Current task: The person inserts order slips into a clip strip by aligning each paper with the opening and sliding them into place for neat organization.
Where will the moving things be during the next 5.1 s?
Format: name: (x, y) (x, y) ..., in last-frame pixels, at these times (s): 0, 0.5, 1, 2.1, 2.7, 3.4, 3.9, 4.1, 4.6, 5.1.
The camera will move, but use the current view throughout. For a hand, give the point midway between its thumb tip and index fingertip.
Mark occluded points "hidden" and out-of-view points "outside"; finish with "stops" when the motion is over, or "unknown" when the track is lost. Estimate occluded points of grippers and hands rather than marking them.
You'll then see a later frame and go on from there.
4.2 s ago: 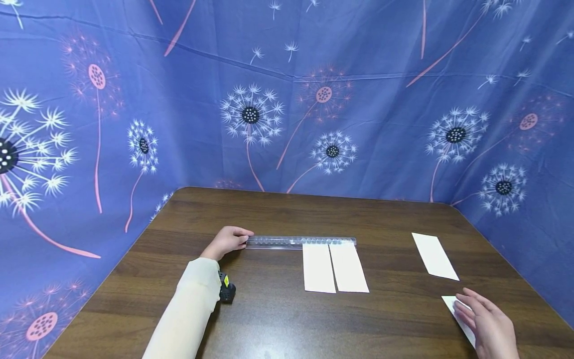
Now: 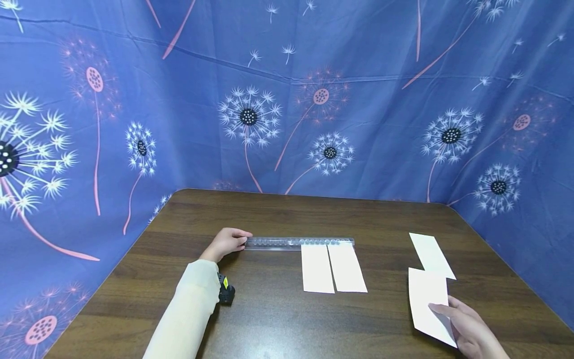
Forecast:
white paper order slip: (430, 305) (420, 299) (410, 294) (394, 286) (384, 284) (371, 282) (360, 278) (357, 277) (349, 274) (343, 273)

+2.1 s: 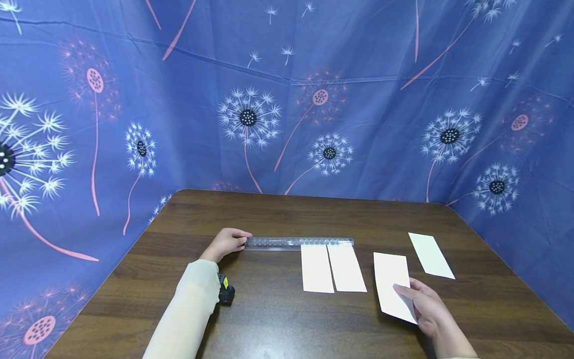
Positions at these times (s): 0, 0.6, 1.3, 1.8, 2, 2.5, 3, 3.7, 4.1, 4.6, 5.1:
white paper order slip: (394, 286) (384, 284) (371, 282) (360, 278) (357, 277) (349, 274) (343, 273) (332, 271) (327, 270) (318, 269) (311, 268)
right hand: (404, 285) (394, 282) (381, 280) (370, 278) (367, 277) (358, 275) (353, 274) (344, 271) (340, 270) (330, 269) (320, 269)

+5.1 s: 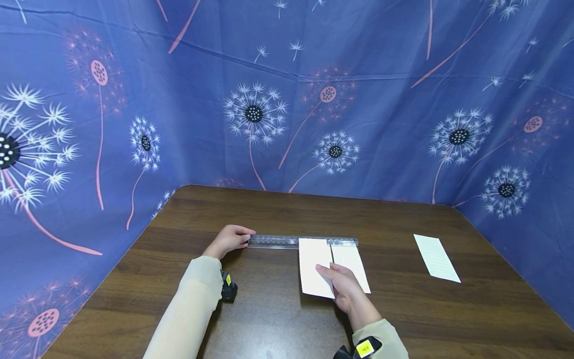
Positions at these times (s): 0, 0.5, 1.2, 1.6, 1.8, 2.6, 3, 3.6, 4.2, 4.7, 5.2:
white paper order slip: (315, 267) (307, 267) (292, 264) (285, 263) (280, 262) (265, 266) (262, 266) (261, 263) stops
right hand: (324, 269) (319, 268) (302, 266) (294, 265) (289, 264) (274, 266) (269, 267) (268, 263) (267, 261) (266, 259) (271, 266)

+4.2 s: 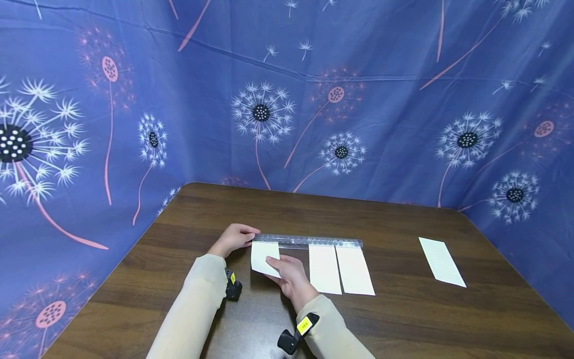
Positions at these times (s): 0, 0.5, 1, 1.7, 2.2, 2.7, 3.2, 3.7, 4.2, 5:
white paper order slip: (265, 259) (265, 259) (264, 262) (268, 259) (273, 258) (275, 258) (278, 258) (282, 257) (282, 259) (288, 258)
right hand: (271, 260) (271, 258) (275, 266) (280, 268) (285, 268) (288, 268) (291, 269) (295, 269) (295, 267) (301, 267)

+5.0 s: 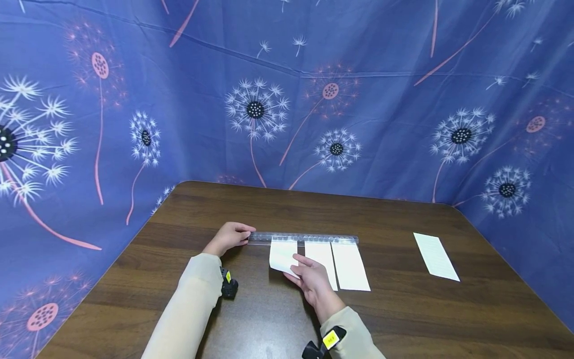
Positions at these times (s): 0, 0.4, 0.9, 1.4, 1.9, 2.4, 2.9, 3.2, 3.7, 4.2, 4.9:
right hand: (297, 265) (300, 265) (303, 266) (304, 266) (305, 265) (314, 264) (326, 266) (331, 266) (333, 267) (336, 264) (347, 260)

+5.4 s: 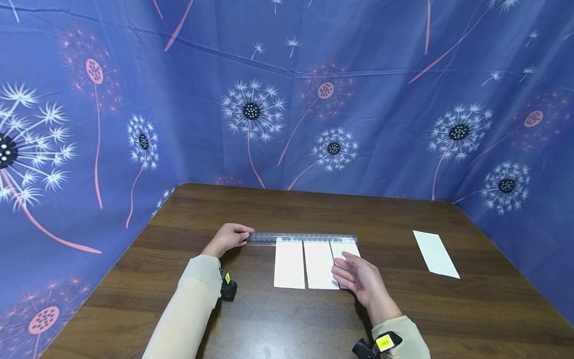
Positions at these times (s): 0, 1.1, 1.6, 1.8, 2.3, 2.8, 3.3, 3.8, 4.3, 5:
right hand: (352, 258) (372, 257) (384, 259) (388, 261) (396, 261) (406, 258) (413, 260) (421, 262) (429, 264) (437, 266)

